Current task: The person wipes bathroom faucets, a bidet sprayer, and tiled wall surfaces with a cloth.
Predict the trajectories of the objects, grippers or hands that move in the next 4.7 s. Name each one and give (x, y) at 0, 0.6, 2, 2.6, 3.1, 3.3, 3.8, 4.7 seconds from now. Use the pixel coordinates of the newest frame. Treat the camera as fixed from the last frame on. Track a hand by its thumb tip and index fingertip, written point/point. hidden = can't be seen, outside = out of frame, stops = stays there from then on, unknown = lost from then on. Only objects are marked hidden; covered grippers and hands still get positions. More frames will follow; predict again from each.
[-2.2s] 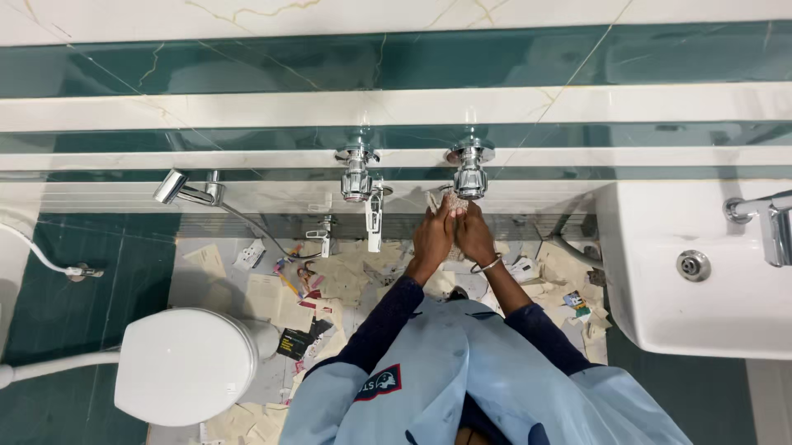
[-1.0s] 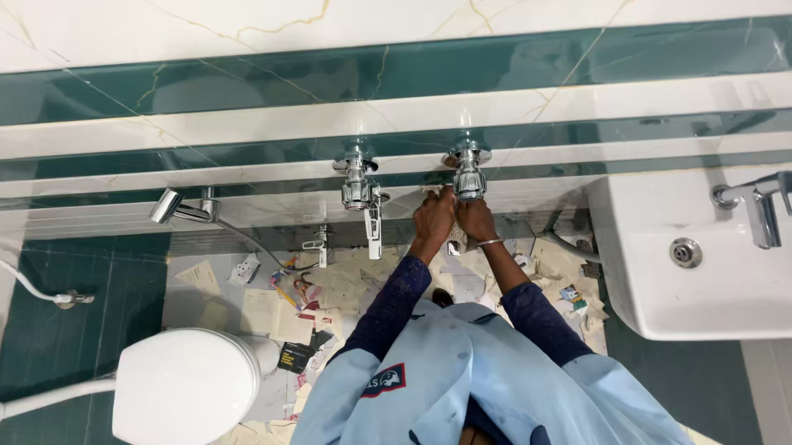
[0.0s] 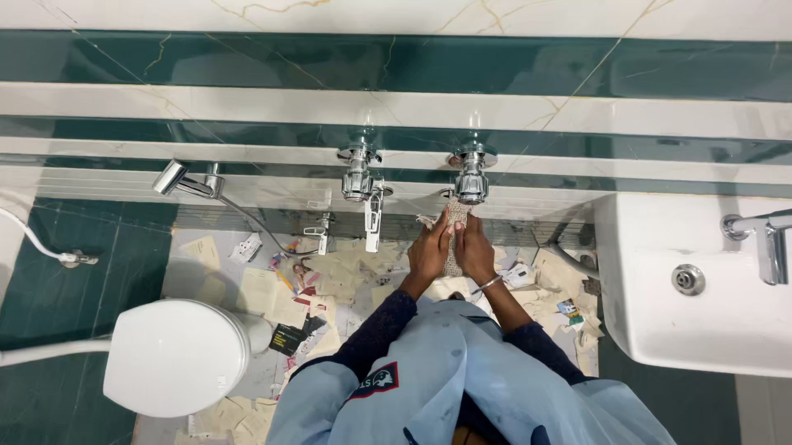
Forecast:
beige woven cleaning cloth: (453, 230) (449, 234) (446, 238) (445, 256) (440, 280) (440, 273) (444, 250) (446, 247)
left hand: (449, 230)/(446, 207) (446, 193)/(446, 188) (439, 195)/(439, 192) (440, 253)/(437, 238) (439, 266)/(435, 258) (436, 248)/(435, 246) (433, 216)/(431, 206) (433, 215)/(439, 202)
right hand: (456, 224)/(467, 214) (456, 199)/(459, 206) (455, 203)/(459, 207) (445, 244)/(455, 232) (447, 255)/(452, 241) (453, 242)/(452, 234) (453, 230)/(449, 212) (458, 220)/(454, 209)

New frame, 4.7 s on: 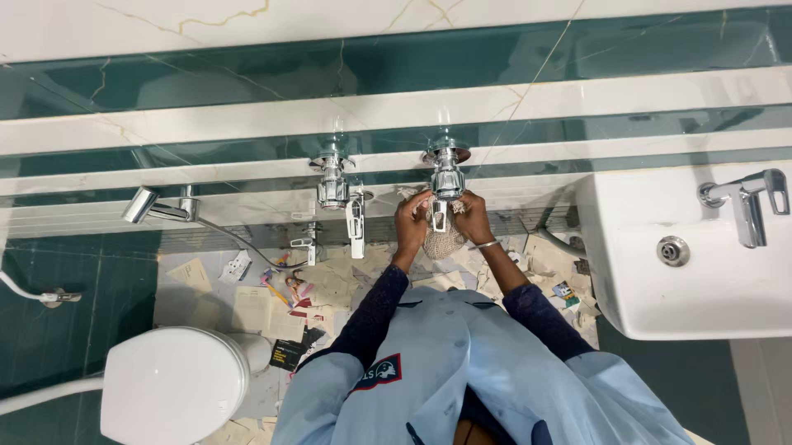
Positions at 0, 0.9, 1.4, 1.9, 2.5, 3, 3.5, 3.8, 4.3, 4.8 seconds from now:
beige woven cleaning cloth: (442, 235) (438, 234) (436, 222) (430, 219) (437, 232) (439, 233) (435, 206) (432, 204) (440, 230) (440, 242)
left hand: (426, 204)/(430, 191) (404, 235)/(394, 206) (411, 196)/(407, 180) (414, 201)/(418, 196) (424, 200)/(436, 207) (431, 205)/(433, 213) (432, 216)/(428, 196) (437, 212)/(428, 201) (424, 198)/(428, 199) (438, 235)/(427, 246)
right hand: (450, 208)/(446, 196) (475, 221)/(477, 198) (457, 195)/(463, 186) (449, 198)/(448, 195) (456, 204)/(450, 195) (452, 194)/(440, 192) (451, 198)/(449, 202) (467, 196)/(462, 196) (451, 190)/(438, 190) (449, 222)/(453, 213)

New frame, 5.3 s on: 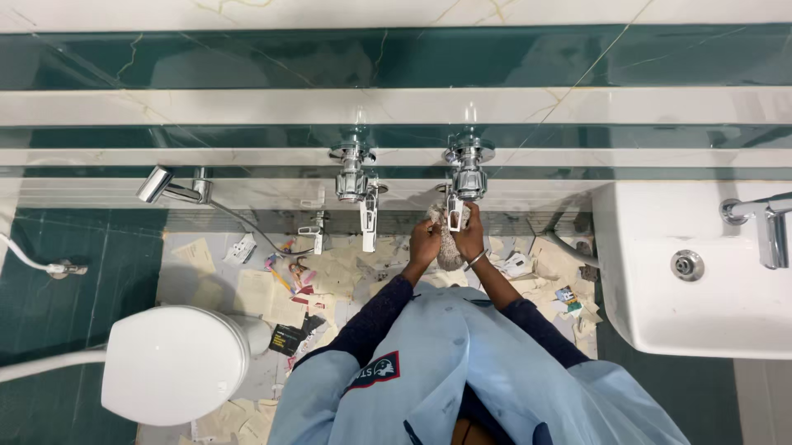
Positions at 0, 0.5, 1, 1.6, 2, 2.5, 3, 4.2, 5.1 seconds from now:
beige woven cleaning cloth: (447, 241) (446, 242) (455, 254) (468, 164) (460, 167) (439, 166) (459, 162) (445, 166) (430, 169)
left hand: (439, 222)/(438, 226) (437, 214)/(433, 203) (421, 239)/(412, 233) (459, 163)/(444, 142) (434, 194)/(426, 179) (406, 176)/(415, 190) (486, 197)/(488, 163) (440, 185)/(447, 173) (423, 181)/(426, 165)
right hand: (450, 214)/(464, 201) (447, 215)/(458, 211) (481, 241)/(499, 227) (479, 185)/(492, 165) (406, 199)/(404, 177) (471, 170)/(462, 159) (494, 182)/(465, 169) (435, 200)/(436, 165) (439, 170)/(436, 158)

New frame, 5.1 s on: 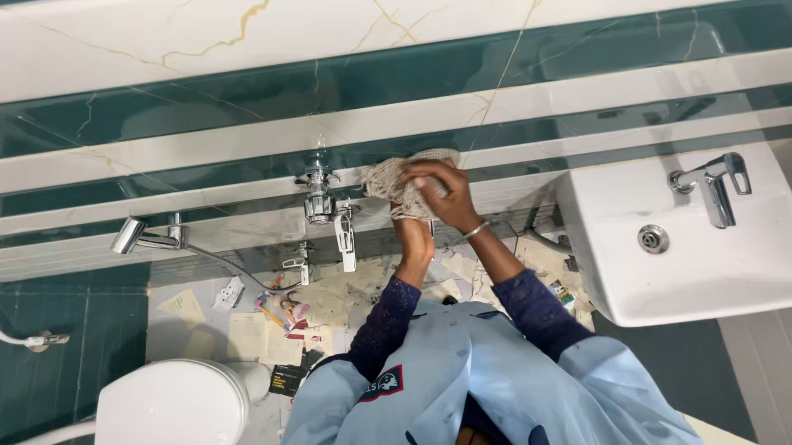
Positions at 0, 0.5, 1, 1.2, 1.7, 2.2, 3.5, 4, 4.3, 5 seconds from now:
beige woven cleaning cloth: (406, 182) (456, 182) (438, 176) (456, 173) (420, 186) (409, 180) (378, 192) (384, 191) (396, 209) (385, 265)
left hand: (402, 194)/(403, 178) (440, 204)/(446, 182) (469, 192)/(469, 183) (469, 194)/(475, 178) (454, 225)/(440, 203) (450, 226)/(421, 204) (380, 208)/(373, 198) (378, 208)/(383, 195) (395, 239)/(393, 225) (352, 278)/(337, 280)
right hand: (414, 182)/(409, 171) (470, 197)/(458, 184) (476, 194)/(450, 179) (483, 196)/(458, 179) (418, 210)/(429, 175) (403, 217)/(394, 198) (380, 203)/(380, 192) (386, 215)/(383, 199) (409, 217)/(412, 192) (410, 238)/(405, 234)

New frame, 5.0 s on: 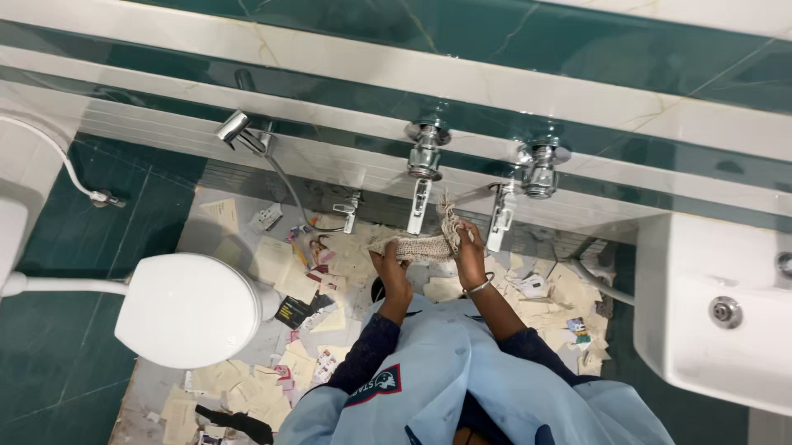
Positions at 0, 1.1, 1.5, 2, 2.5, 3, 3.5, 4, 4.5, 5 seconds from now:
beige woven cleaning cloth: (427, 244) (398, 218) (401, 209) (408, 205) (406, 200) (396, 190) (395, 201) (396, 222) (400, 222) (401, 215)
left hand: (393, 245)/(377, 241) (389, 215)/(382, 196) (392, 183)/(389, 170) (399, 202)/(376, 178) (402, 204)/(403, 174) (394, 199)/(400, 177) (395, 206)/(400, 186) (394, 188)/(401, 181) (395, 185)/(393, 169) (393, 198)/(395, 182)
right hand: (460, 227)/(456, 222) (398, 216)/(401, 208) (417, 182)/(421, 183) (418, 209)/(438, 196) (421, 198)/(427, 179) (420, 204)/(423, 184) (418, 204)/(414, 190) (423, 199)/(420, 188) (421, 195)/(406, 190) (417, 206)/(426, 189)

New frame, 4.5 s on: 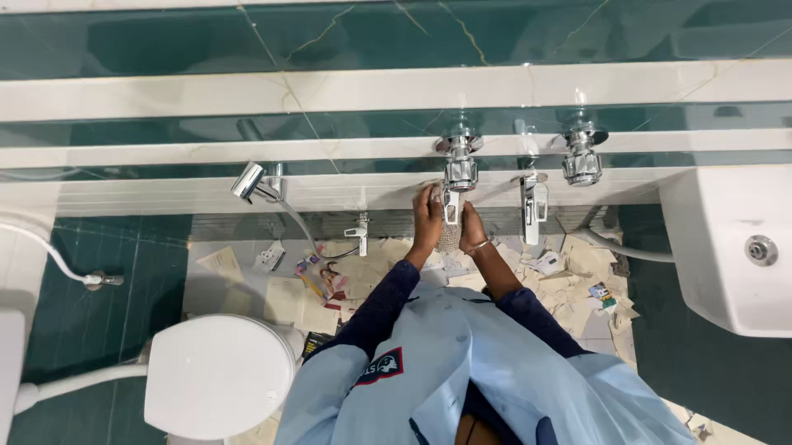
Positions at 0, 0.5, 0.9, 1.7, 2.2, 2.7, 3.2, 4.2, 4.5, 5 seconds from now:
beige woven cleaning cloth: (449, 231) (451, 225) (448, 236) (447, 234) (455, 216) (455, 236) (454, 237) (448, 260) (457, 265) (463, 158)
left hand: (437, 197)/(431, 182) (442, 211)/(437, 194) (442, 203)/(442, 184) (440, 214)/(433, 195) (449, 233)/(437, 204) (445, 207)/(443, 188) (446, 207)/(446, 189) (441, 232)/(442, 221) (437, 241)/(427, 227) (457, 175)/(441, 145)
right hand: (461, 199)/(444, 198) (463, 212)/(467, 193) (464, 198)/(459, 195) (461, 198)/(450, 194) (462, 224)/(467, 205) (467, 199)/(460, 200) (462, 203)/(458, 192) (446, 223)/(460, 209) (484, 246)/(497, 245) (484, 183)/(498, 162)

